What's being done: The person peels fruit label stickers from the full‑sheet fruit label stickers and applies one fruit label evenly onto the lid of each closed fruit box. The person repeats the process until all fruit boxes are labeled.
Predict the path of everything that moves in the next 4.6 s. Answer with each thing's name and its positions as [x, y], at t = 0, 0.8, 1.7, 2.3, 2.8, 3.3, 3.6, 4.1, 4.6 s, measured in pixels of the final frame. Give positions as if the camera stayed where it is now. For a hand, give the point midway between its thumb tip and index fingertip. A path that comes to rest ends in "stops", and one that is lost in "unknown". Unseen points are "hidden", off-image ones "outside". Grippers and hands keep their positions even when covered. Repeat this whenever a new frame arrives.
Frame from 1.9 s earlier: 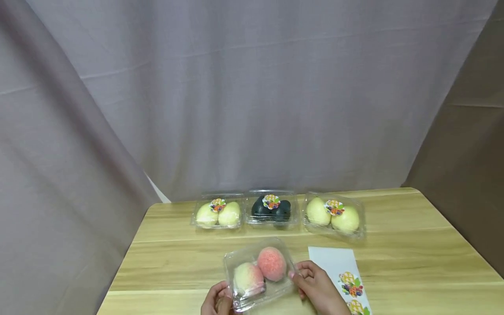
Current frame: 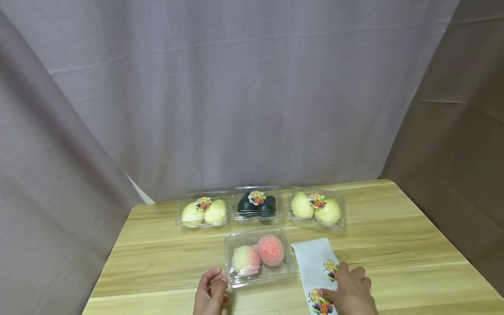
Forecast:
white sheet of fruit stickers: [320, 276] [322, 272] [286, 278] [270, 284] [274, 287] [279, 281] [290, 282] stops
colorful fruit label sticker: [332, 270] [338, 266] [298, 270] [283, 270] [285, 269] [281, 270] [283, 270] [287, 274] [286, 270]
left hand: [233, 273] [244, 282] [285, 278] [271, 273] unknown
right hand: [336, 282] [344, 270] [313, 267] [300, 280] [302, 278] [297, 279] [295, 282] stops

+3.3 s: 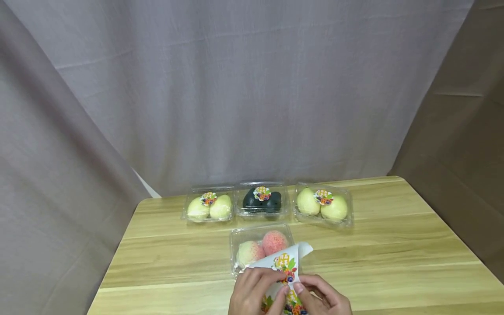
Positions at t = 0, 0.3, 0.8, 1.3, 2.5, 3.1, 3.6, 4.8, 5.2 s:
white sheet of fruit stickers: [283, 278] [295, 279] [299, 284] [297, 281] [331, 270] [334, 282] [328, 285] [325, 268] [327, 267]
colorful fruit label sticker: [285, 267] [287, 268] [292, 271] [290, 267] [268, 265] [266, 265] [268, 265] [271, 267] [276, 272]
left hand: [294, 277] [295, 279] [293, 278] [290, 279] [266, 268] [264, 268] [265, 269] [269, 267] [276, 283]
right hand: [302, 276] [300, 279] [297, 282] [298, 280] [358, 249] [364, 271] [359, 286] [350, 272] [293, 279]

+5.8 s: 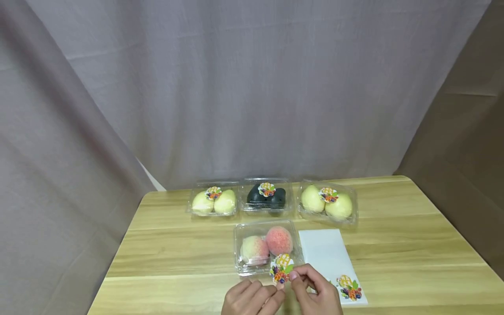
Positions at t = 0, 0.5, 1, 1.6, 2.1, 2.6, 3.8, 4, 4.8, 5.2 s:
colorful fruit label sticker: [282, 269] [283, 263] [279, 267] [277, 261] [275, 257] [269, 242] [267, 239] stops
left hand: [291, 296] [276, 264] [273, 263] [273, 262] [272, 258] [266, 242] [262, 239] [262, 239] [262, 236] [255, 237]
right hand: [297, 271] [305, 268] [300, 269] [299, 260] [293, 252] [287, 240] [288, 237] [287, 236] [287, 236] [301, 234]

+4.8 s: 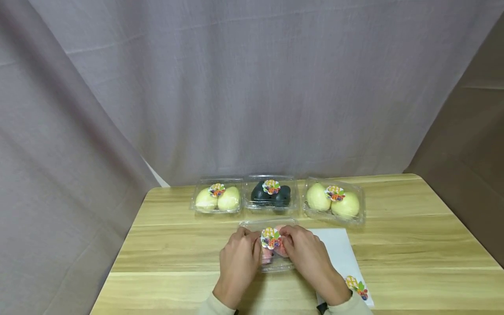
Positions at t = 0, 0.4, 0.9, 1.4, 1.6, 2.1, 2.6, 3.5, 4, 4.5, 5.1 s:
clear plastic box of peaches: [270, 245] [271, 245] [270, 246] [271, 248] [271, 248] [295, 247] [335, 248] [385, 260] [381, 258] [365, 255] [347, 251]
white sheet of fruit stickers: [339, 263] [339, 263] [339, 263] [339, 263] [339, 263] [339, 263] [339, 263] [339, 263] [333, 264] [299, 266] [294, 268]
colorful fruit label sticker: [271, 238] [270, 238] [270, 239] [272, 240] [272, 239] [295, 238] [336, 239] [388, 251] [384, 249] [367, 246] [349, 242]
left hand: [266, 235] [259, 236] [254, 242] [250, 243] [251, 243] [270, 241] [305, 246] [358, 260] [340, 274] [307, 278] [300, 276]
right hand: [291, 236] [306, 233] [306, 241] [312, 245] [313, 245] [339, 247] [383, 252] [433, 263] [425, 260] [408, 254] [393, 248]

